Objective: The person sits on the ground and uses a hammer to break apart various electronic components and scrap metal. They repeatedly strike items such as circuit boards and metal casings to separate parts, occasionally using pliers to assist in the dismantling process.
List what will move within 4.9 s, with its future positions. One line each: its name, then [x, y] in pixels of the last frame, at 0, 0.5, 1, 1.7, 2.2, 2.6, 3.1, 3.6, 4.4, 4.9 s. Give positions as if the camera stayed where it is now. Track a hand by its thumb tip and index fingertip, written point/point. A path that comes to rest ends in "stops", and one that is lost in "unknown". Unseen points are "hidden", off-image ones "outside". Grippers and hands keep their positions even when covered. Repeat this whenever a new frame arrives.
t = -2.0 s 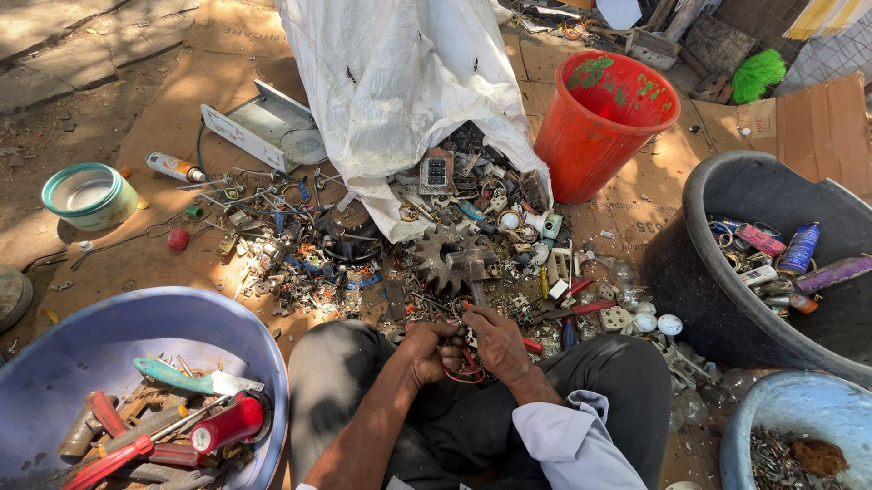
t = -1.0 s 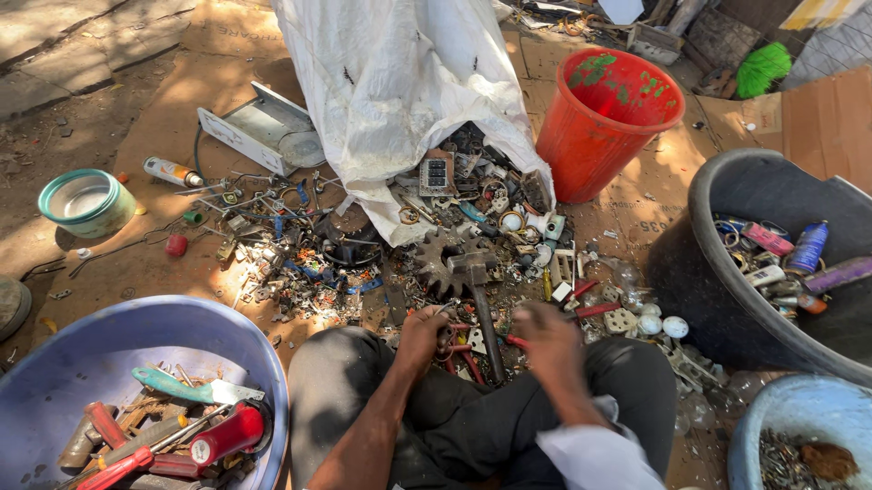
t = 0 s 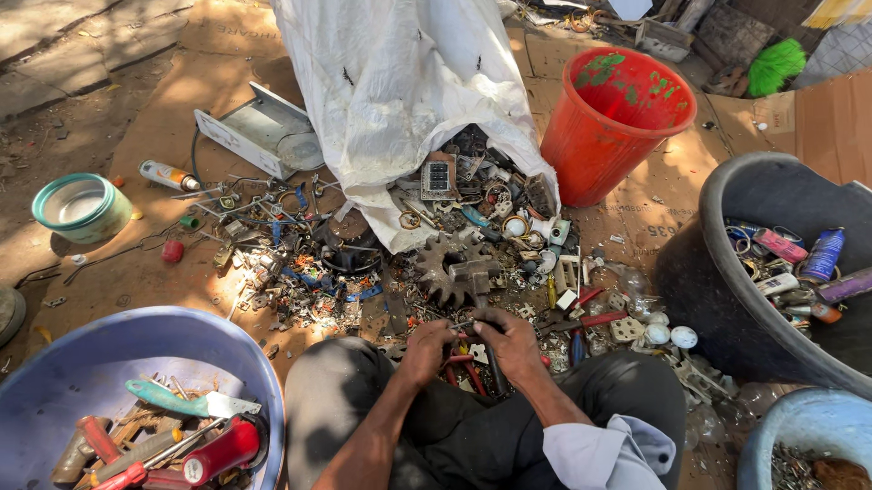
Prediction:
left hand: [449, 328]/[446, 344] [445, 323]/[446, 333] [451, 334]/[438, 342] [462, 323]/[467, 319] [460, 318]/[467, 323] [455, 323]/[460, 336] [452, 317]/[455, 317] [452, 318]/[454, 321] [449, 317]/[454, 324] [452, 317]/[453, 313]

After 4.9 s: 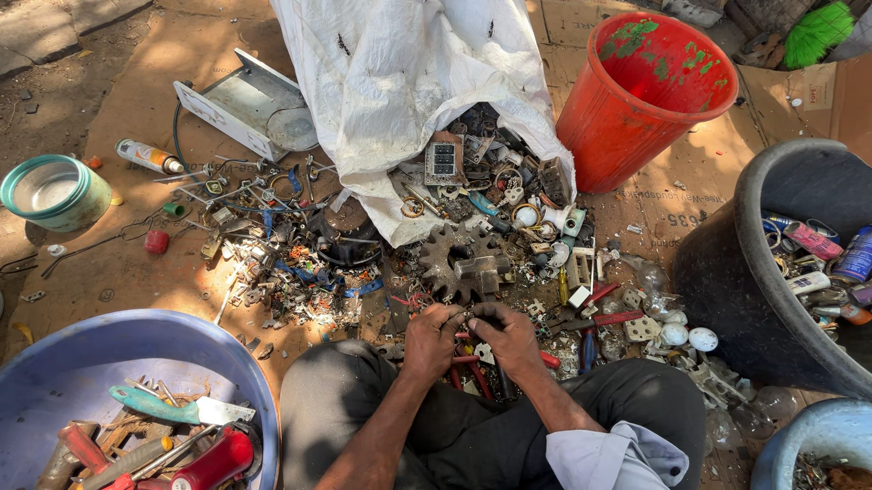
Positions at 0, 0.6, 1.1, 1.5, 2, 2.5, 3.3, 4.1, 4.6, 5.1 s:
left hand: [459, 317]/[460, 312] [455, 320]/[463, 328] [449, 318]/[459, 327] [450, 317]/[457, 328] [453, 319]/[460, 331] [453, 320]/[459, 332] [455, 318]/[460, 332] [455, 318]/[461, 331] [463, 317]/[471, 324] [449, 313]/[448, 307]
right hand: [473, 322]/[471, 316] [475, 330]/[471, 319] [471, 326]/[468, 317] [467, 329]/[468, 317] [469, 333]/[468, 315] [471, 328]/[470, 320] [472, 330]/[469, 317] [473, 329]/[469, 319] [477, 328]/[480, 305] [485, 316]/[497, 300]

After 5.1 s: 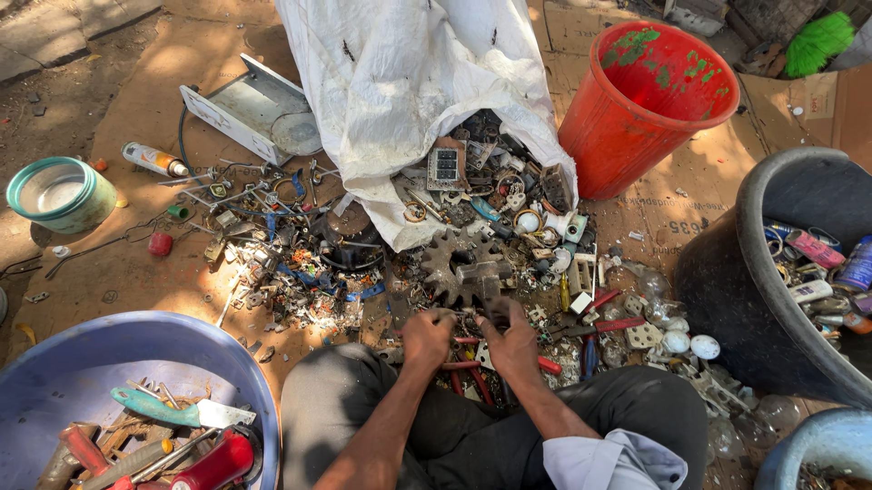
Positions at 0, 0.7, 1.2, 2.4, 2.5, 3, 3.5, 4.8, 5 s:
metal hammer with dark handle: [492, 298] [489, 286] [483, 284] [483, 285] [509, 280] [485, 292] [482, 290] [482, 289] [482, 298]
small metal electrical component: [456, 313] [427, 285] stops
left hand: [449, 318]/[449, 312] [427, 288]/[425, 294] [428, 286]/[424, 292] [428, 287]/[418, 289] [427, 287]/[420, 290] [430, 289]/[420, 294] [425, 289]/[421, 291] [427, 302]/[426, 295] [427, 301]/[427, 298]
right hand: [485, 321]/[497, 305] [484, 304]/[485, 308] [473, 304]/[488, 298] [481, 303]/[489, 315] [502, 299]/[501, 303] [484, 310]/[492, 326] [479, 308]/[485, 327] [477, 306]/[494, 315] [475, 309]/[488, 320]

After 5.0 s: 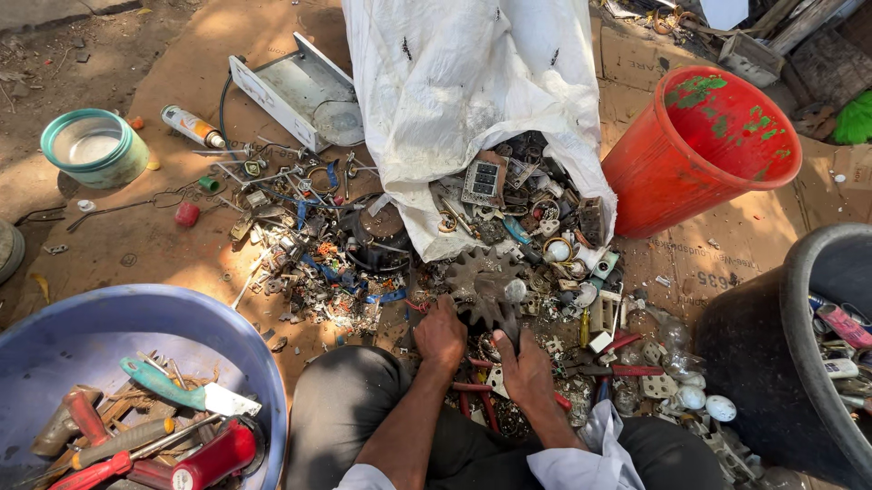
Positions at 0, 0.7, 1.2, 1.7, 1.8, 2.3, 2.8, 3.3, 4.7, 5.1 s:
metal hammer with dark handle: [510, 323] [518, 328] [516, 333] stops
pliers with worn red and black handles: [477, 376] [477, 376] [477, 376] [477, 376] [477, 376] [477, 376] [477, 376] [477, 376] [464, 394] [459, 401]
small metal electrical component: [454, 297] [464, 315] hidden hidden hidden [445, 338] [459, 343] [482, 349] hidden hidden
left hand: [449, 313]/[449, 310] [456, 330]/[461, 315] [490, 382]/[493, 373] [469, 375]/[472, 360] [463, 371]/[472, 351] [455, 342]/[454, 339] [469, 344]/[466, 342] [479, 356]/[480, 354] [443, 320]/[444, 321] [414, 310]/[415, 311]
right hand: [500, 332]/[509, 344] [503, 338]/[516, 316] [505, 352]/[495, 353] [546, 371]/[538, 378] [548, 371]/[540, 379] [688, 453]/[677, 441] outside [491, 350]/[488, 341] [487, 386]/[486, 372] [461, 395]/[466, 384]

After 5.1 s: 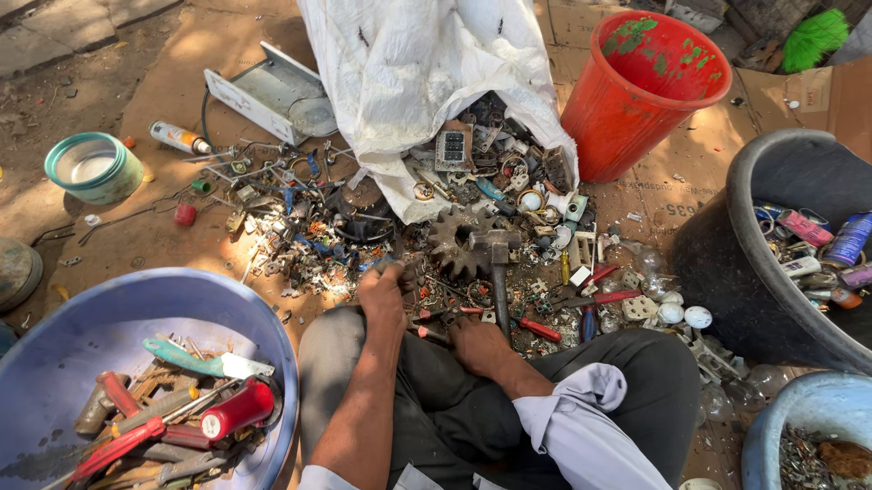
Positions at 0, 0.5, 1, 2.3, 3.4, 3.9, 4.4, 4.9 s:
long red-handled pliers: [599, 298] [599, 298] hidden [620, 248] [457, 321] stops
left hand: [397, 265]/[399, 266] [395, 262]/[397, 266] [403, 263]/[401, 264] [414, 264]/[411, 264] [417, 261]/[413, 260] [422, 267]/[421, 267] [427, 265]/[423, 260] [428, 258]/[436, 266]
right hand: [454, 340]/[457, 331] [464, 318]/[467, 312] [581, 284]/[587, 282] [608, 257]/[610, 253] [464, 366]/[450, 342] [473, 367]/[455, 345] [473, 364]/[455, 345] [454, 337]/[460, 333]

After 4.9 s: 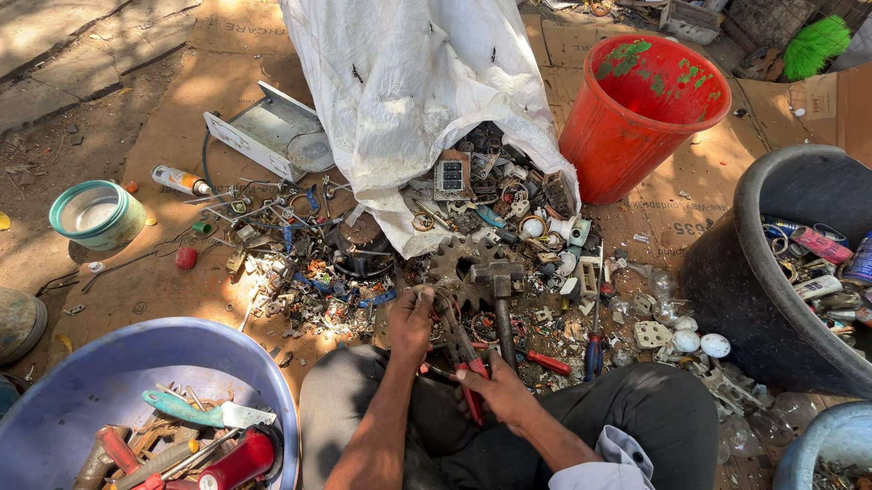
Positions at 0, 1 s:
left hand: [430, 291]/[438, 298] [403, 294]/[414, 296]
right hand: [459, 375]/[465, 369] [458, 380]/[471, 386]

